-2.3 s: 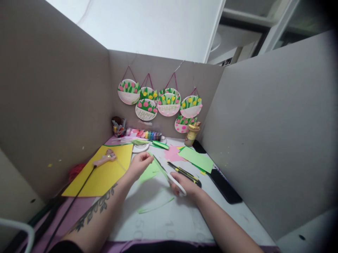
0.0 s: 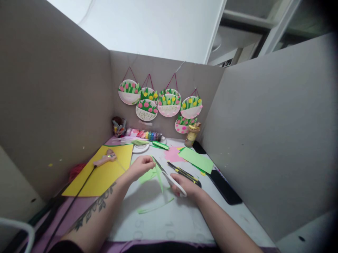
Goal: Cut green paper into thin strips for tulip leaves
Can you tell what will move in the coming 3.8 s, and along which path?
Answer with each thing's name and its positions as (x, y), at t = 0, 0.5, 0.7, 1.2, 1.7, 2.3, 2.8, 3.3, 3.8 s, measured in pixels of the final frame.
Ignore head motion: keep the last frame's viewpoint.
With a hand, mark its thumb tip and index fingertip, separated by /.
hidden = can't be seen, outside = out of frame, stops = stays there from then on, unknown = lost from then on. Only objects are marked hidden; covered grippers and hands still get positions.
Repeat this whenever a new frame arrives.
white-handled scissors: (170, 177) (170, 177) (170, 177) (170, 177) (176, 161) (181, 162) (186, 164) stops
light green paper leaf strip: (160, 176) (159, 179) (159, 179) (159, 180) (160, 170) (162, 168) (167, 178) (165, 173) (164, 173)
left hand: (156, 164)/(151, 168) (155, 166)/(152, 169) (155, 166)/(152, 169) (155, 167)/(151, 169) (155, 161)/(151, 164) (157, 160)/(153, 163) (164, 168)/(161, 170) (167, 171)/(162, 173) (163, 171)/(158, 173)
right hand: (175, 192)/(174, 186) (175, 192)/(174, 186) (175, 192)/(174, 186) (176, 191)/(174, 186) (177, 170)/(178, 168) (184, 165)/(184, 164) (167, 177)/(165, 181) (165, 175)/(167, 179) (165, 178)/(168, 180)

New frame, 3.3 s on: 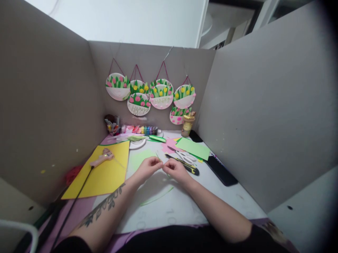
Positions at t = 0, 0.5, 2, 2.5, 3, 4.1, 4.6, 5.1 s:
light green paper leaf strip: (162, 165) (161, 165) (167, 174) (159, 162) (162, 162) (159, 157) (160, 161) (159, 157)
left hand: (164, 163)/(159, 166) (160, 164)/(156, 167) (160, 161)/(157, 164) (151, 154)/(148, 157) (161, 160)/(158, 164) (152, 152)/(146, 157) (154, 154)/(149, 160) (150, 151)/(149, 154)
right hand: (163, 167)/(165, 170) (163, 170)/(166, 172) (167, 169)/(167, 170) (169, 165)/(169, 168) (163, 166)/(165, 171) (170, 162)/(171, 164) (166, 166)/(168, 168) (168, 165)/(170, 167)

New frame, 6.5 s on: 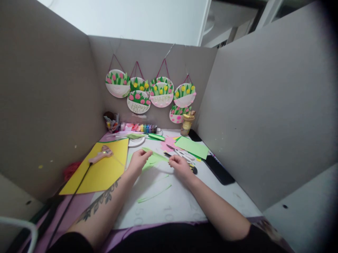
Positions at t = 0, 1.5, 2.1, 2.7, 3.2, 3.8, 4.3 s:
light green paper leaf strip: (160, 156) (165, 144) (160, 137) (156, 137) stops
left hand: (152, 151)/(148, 157) (136, 143)/(134, 146) (138, 144)/(136, 147) (140, 146)/(138, 149) (142, 160)/(146, 159) (142, 160)/(146, 160) (147, 162)/(148, 163)
right hand: (170, 162)/(170, 163) (174, 151)/(175, 152) (165, 138)/(165, 136) (163, 143)/(161, 142) (159, 164)/(158, 167) (167, 170)/(163, 171) (170, 167)/(165, 167)

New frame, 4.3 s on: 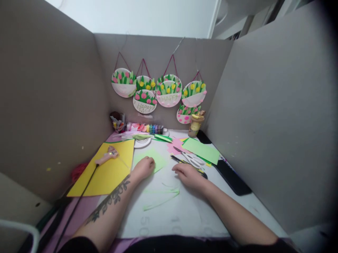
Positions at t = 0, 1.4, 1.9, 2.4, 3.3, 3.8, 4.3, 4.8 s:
left hand: (153, 165)/(154, 166) (158, 172)/(159, 171) (151, 181)/(155, 174) (117, 230)/(122, 204) unknown
right hand: (178, 172)/(172, 171) (176, 182)/(173, 174) (172, 171)/(175, 170) (144, 148)/(145, 150) (174, 162)/(174, 165) (172, 167)/(171, 171) (167, 172)/(165, 174) (165, 173)/(161, 170)

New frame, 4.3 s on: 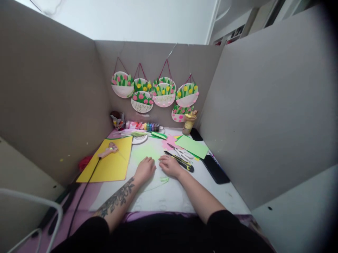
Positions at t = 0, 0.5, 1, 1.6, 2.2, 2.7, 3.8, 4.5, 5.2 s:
left hand: (153, 166)/(154, 163) (150, 165)/(151, 165) (147, 163)/(148, 166) (146, 163)/(147, 166) (144, 162)/(144, 165) (143, 162)/(144, 165) (148, 166)/(150, 165) (143, 167)/(145, 166) (136, 164)/(141, 162)

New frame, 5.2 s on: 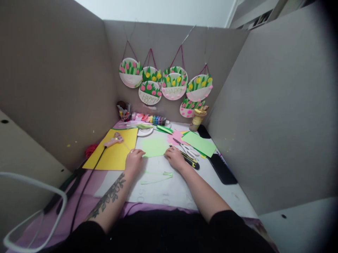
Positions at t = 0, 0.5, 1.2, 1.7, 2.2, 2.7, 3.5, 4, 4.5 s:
left hand: (141, 156)/(145, 154) (146, 161)/(151, 160) (152, 155)/(152, 157) (147, 153)/(147, 156) (144, 154)/(143, 156) (144, 154)/(146, 153) (149, 159)/(152, 156) (139, 156)/(142, 157) (150, 159)/(154, 157)
right hand: (166, 155)/(164, 156) (162, 159)/(161, 159) (160, 154)/(160, 155) (164, 151)/(164, 153) (165, 150)/(166, 150) (165, 150)/(166, 150) (158, 161)/(157, 155) (169, 155)/(167, 154) (160, 160)/(154, 155)

